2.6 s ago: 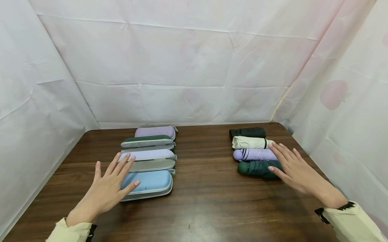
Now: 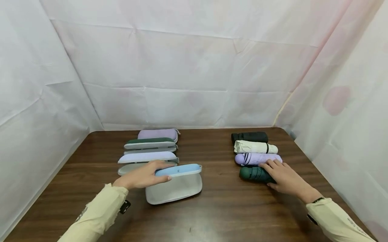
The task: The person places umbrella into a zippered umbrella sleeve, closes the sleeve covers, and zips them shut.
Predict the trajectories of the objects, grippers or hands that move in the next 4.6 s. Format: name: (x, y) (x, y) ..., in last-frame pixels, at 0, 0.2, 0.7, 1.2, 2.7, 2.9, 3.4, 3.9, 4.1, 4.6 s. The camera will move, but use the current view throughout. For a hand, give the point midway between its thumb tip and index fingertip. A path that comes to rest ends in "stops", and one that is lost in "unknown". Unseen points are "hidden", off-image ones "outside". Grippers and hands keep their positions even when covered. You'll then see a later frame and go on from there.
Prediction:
light blue zippered case: (174, 184) (183, 181) (199, 179) (204, 179) (202, 177) (204, 178) (205, 178) stops
dark green folded umbrella: (262, 175) (262, 175) (262, 175) (262, 175) (252, 177) (245, 179) (227, 182) (211, 185) (208, 185) (207, 185)
left hand: (172, 173) (181, 170) (199, 167) (203, 166) (202, 164) (203, 164) (204, 165) stops
right hand: (264, 176) (264, 177) (263, 176) (264, 177) (255, 179) (248, 181) (229, 183) (212, 186) (209, 185) (205, 186)

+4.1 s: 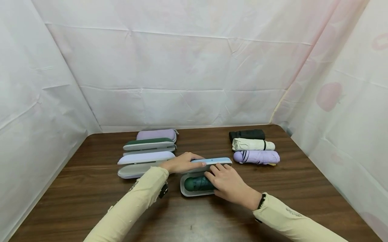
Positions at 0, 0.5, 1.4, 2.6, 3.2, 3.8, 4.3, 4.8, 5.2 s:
left hand: (206, 163) (205, 163) (207, 168) (206, 185) (198, 173) (187, 176) (185, 176) stops
right hand: (209, 183) (205, 183) (219, 167) (218, 183) (218, 185) (217, 185) (214, 184) stops

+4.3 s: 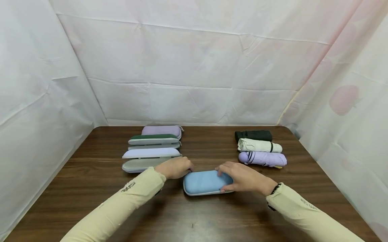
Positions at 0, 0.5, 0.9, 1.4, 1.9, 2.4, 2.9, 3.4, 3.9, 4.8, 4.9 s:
left hand: (188, 174) (189, 173) (187, 173) (185, 176) (185, 176) (181, 179) (184, 182) (189, 183) (190, 183) (192, 184) (193, 184)

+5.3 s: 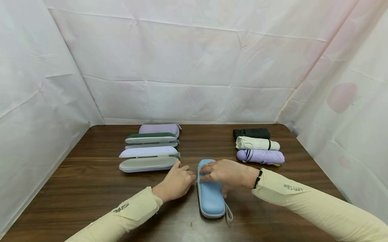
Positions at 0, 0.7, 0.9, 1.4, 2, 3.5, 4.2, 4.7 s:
light blue zippered case: (211, 188) (209, 186) (209, 185) (210, 181) (211, 179) (213, 179) (213, 179) (215, 175)
left hand: (191, 184) (189, 186) (188, 186) (180, 185) (179, 183) (187, 193) (193, 177) (195, 176)
right hand: (211, 191) (211, 185) (211, 184) (212, 180) (212, 180) (210, 179) (227, 182) (226, 178)

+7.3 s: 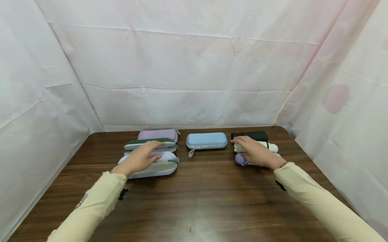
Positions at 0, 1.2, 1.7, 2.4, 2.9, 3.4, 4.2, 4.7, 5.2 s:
pale lavender zippered case: (148, 165) (148, 168) (153, 169) (184, 166) (202, 167) (203, 170) (200, 170) (201, 170) (204, 170)
purple folded umbrella: (258, 159) (258, 159) (258, 159) (258, 159) (258, 159) (259, 159) (255, 163) (244, 165) (225, 170)

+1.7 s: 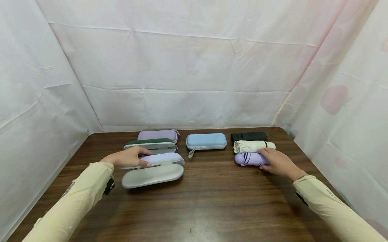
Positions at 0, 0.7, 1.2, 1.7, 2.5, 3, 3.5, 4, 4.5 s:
pale lavender zippered case: (153, 170) (184, 167) (202, 168) (203, 171) (200, 171) (201, 171) (204, 171) stops
purple folded umbrella: (258, 159) (258, 159) (258, 159) (258, 159) (255, 163) (244, 166) (225, 171) (215, 175) (208, 175)
left hand: (151, 161) (183, 158) (202, 159) (203, 163) (201, 160) (202, 159) (205, 160) stops
right hand: (259, 161) (259, 161) (259, 161) (259, 160) (258, 164) (248, 166) (228, 171) (216, 172) (210, 175)

